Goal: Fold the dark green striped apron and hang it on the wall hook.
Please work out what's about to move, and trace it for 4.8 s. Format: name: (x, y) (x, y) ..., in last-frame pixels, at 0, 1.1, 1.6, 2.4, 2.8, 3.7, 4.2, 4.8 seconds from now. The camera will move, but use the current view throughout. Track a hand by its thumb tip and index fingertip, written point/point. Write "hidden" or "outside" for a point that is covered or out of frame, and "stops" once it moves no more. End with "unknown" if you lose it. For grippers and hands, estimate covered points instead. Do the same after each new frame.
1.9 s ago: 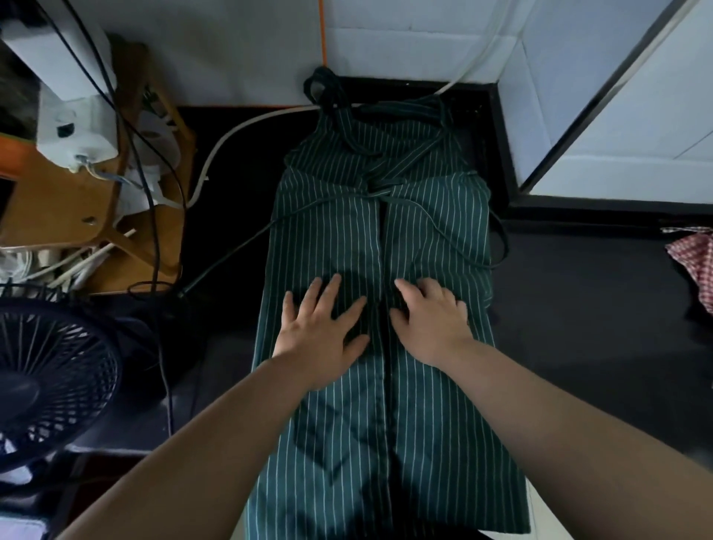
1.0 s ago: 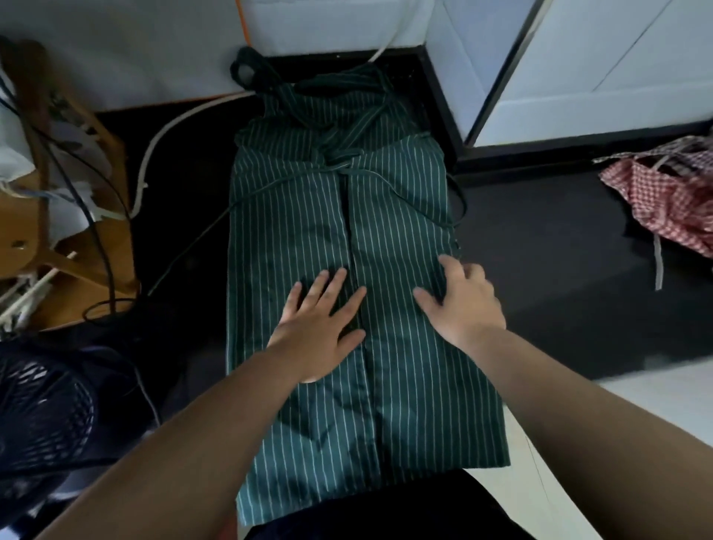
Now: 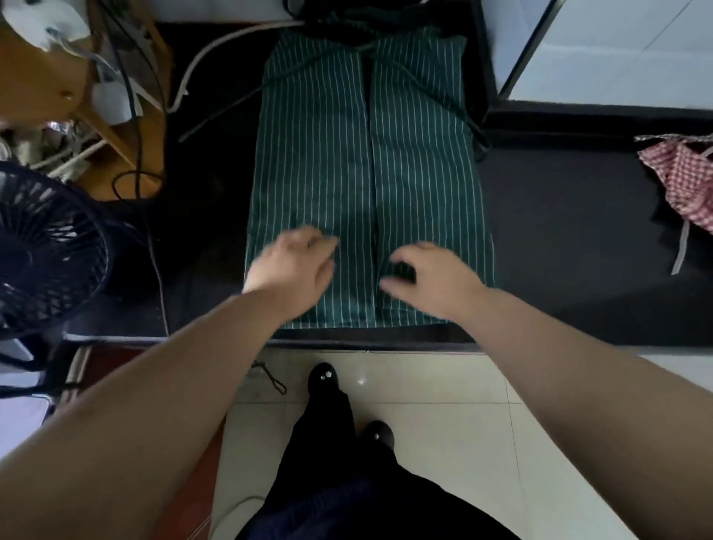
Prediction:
dark green striped apron: (370, 173) (364, 200) (364, 203) (365, 178) (365, 177) (360, 158) (364, 149) (364, 151)
left hand: (335, 259)/(334, 228) (339, 354)/(338, 339) (316, 344)/(341, 297) (284, 284)/(287, 276) (259, 270)/(248, 264) (259, 287)/(275, 265) (248, 234)/(234, 236) (287, 285)/(272, 235)
right hand: (381, 280)/(389, 252) (383, 323)/(389, 308) (406, 348)/(393, 302) (441, 280)/(440, 280) (460, 269)/(474, 281) (453, 262)/(464, 272) (472, 247)/(485, 261) (456, 244)/(449, 229)

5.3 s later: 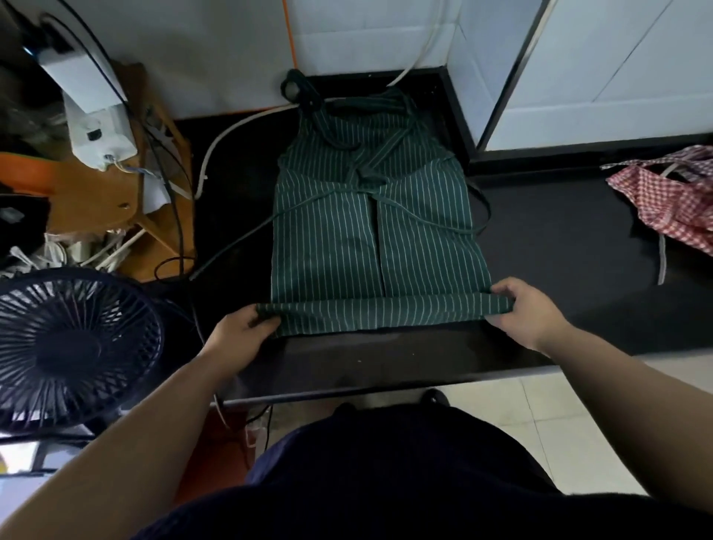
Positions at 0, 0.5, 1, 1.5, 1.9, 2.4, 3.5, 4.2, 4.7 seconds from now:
dark green striped apron: (375, 225) (380, 261) (375, 270) (366, 268) (374, 279) (374, 282) (376, 268) (374, 260) (373, 257)
left hand: (278, 317)/(284, 316) (277, 362)/(262, 365) (289, 403)/(315, 358) (269, 346)/(256, 357) (285, 348)/(269, 309) (311, 347)/(312, 298) (277, 253)/(274, 251) (349, 192)/(332, 201) (315, 172)/(326, 158)
right hand: (482, 315)/(488, 295) (501, 336)/(506, 344) (478, 355)/(466, 336) (478, 322)/(502, 340) (474, 329)/(483, 295) (469, 283)/(468, 272) (476, 234)/(471, 232) (388, 191)/(395, 207) (410, 156)/(413, 167)

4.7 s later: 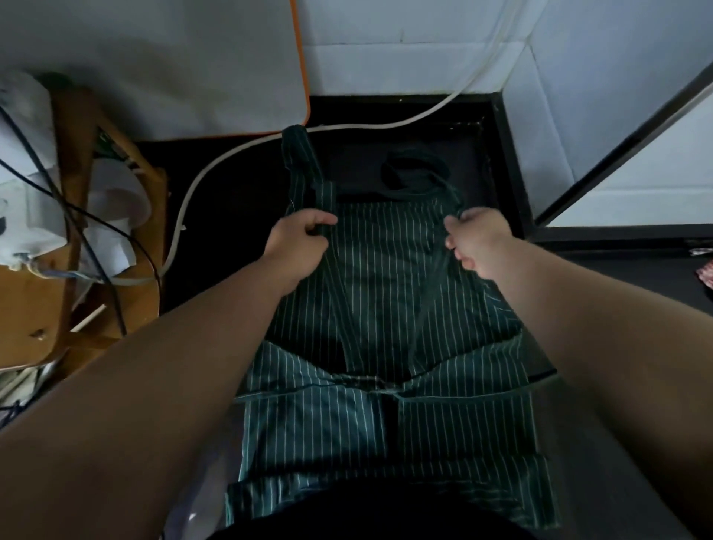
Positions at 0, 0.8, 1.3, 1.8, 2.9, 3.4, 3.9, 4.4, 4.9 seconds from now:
dark green striped apron: (387, 351) (388, 391) (389, 398) (386, 399) (387, 358) (387, 352) (387, 390) (394, 402) (403, 424)
left hand: (320, 237)/(335, 219) (316, 346)/(320, 309) outside/(359, 469) outside/(361, 466) (306, 422)/(290, 392) (284, 388)/(282, 376) (304, 439)/(300, 429) (337, 488)/(336, 410) (349, 482)/(333, 395)
right hand: (445, 220)/(446, 230) (448, 341)/(443, 323) outside/(442, 455) (453, 520)/(444, 454) (463, 430)/(478, 390) (484, 424)/(462, 392) (474, 430)/(494, 441) (461, 470)/(450, 420) (448, 499)/(452, 409)

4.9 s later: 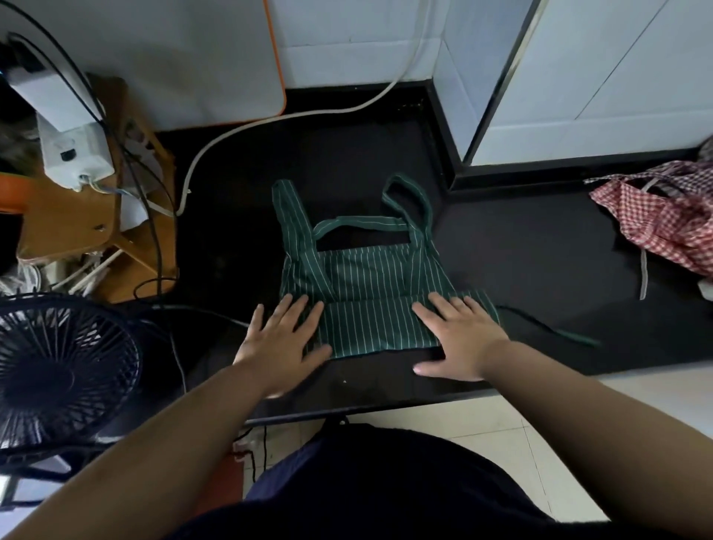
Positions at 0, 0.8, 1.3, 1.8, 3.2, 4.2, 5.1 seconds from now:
dark green striped apron: (373, 310) (367, 305) (355, 304) (384, 311) (369, 329) (377, 334) (378, 336)
left hand: (334, 348)/(318, 297) (346, 339)/(336, 291) (285, 304)/(251, 333) (343, 333)/(348, 293) (365, 322)/(358, 345) (375, 309)/(375, 333) (369, 307)/(375, 303)
right hand: (412, 359)/(412, 301) (398, 323)/(405, 286) (379, 321)/(358, 295) (389, 326)/(383, 309) (367, 328)/(371, 320) (373, 294)/(372, 330) (377, 301)/(382, 311)

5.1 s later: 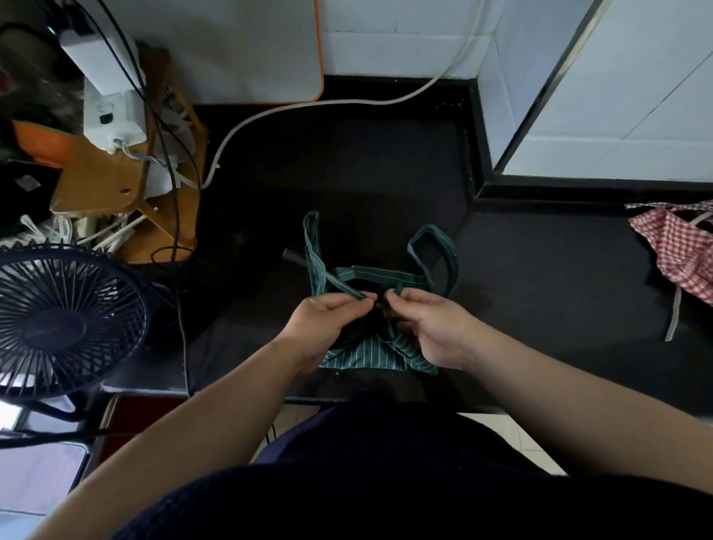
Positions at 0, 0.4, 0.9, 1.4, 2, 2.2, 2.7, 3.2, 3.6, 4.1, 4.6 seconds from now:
dark green striped apron: (375, 334) (376, 333) (379, 331) (380, 331) (377, 333) (379, 335) (390, 340) (381, 344) (390, 343) (379, 346) (381, 345)
left hand: (371, 303)/(377, 300) (340, 307)/(342, 317) (310, 313)/(313, 323) (326, 319)/(322, 330) (327, 325)/(296, 307) (331, 331)/(300, 283) (372, 328)/(369, 329) (335, 328)/(340, 331) (371, 341)/(373, 337) (334, 349)/(336, 344) (355, 405)/(342, 345)
right hand: (380, 298)/(383, 309) (419, 308)/(423, 321) (445, 314)/(447, 327) (438, 318)/(461, 304) (423, 333)/(432, 336) (423, 329)/(423, 325) (416, 331)/(412, 316) (430, 336)/(420, 325) (439, 366)/(421, 346) (445, 379)/(426, 359) (414, 385)/(410, 328)

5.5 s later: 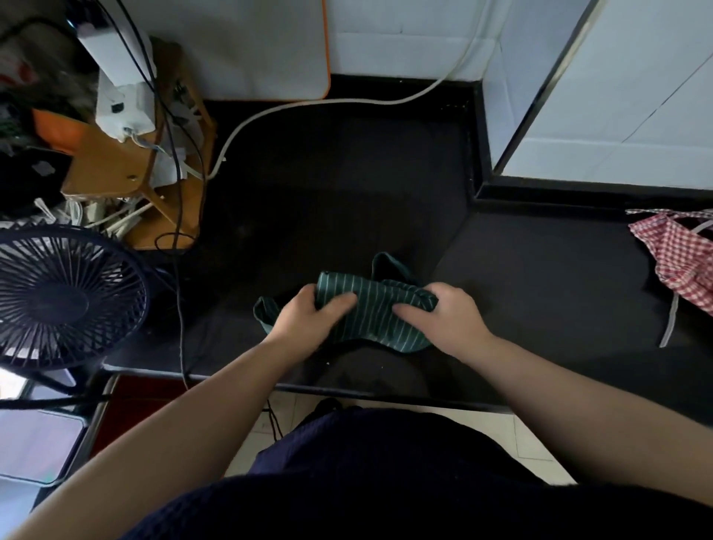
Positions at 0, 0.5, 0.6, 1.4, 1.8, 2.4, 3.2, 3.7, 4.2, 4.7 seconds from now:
dark green striped apron: (373, 311) (384, 302) (385, 298) (380, 279) (384, 280) (385, 293) (381, 295) stops
left hand: (353, 294)/(338, 293) (373, 302)/(349, 291) (375, 293)/(357, 296) (362, 261)/(360, 270) (366, 269)/(363, 273) (378, 274)/(386, 264) (377, 272)/(378, 271) (381, 265)/(382, 269) (379, 260)/(382, 266) (381, 258)/(383, 267)
right hand: (390, 307)/(410, 308) (371, 277)/(395, 289) (375, 274)/(402, 288) (401, 263)/(402, 275) (409, 271)/(398, 264) (384, 265)/(402, 289) (383, 265)/(375, 254) (372, 275)/(385, 279) (376, 279)/(386, 264) (380, 277)/(392, 260)

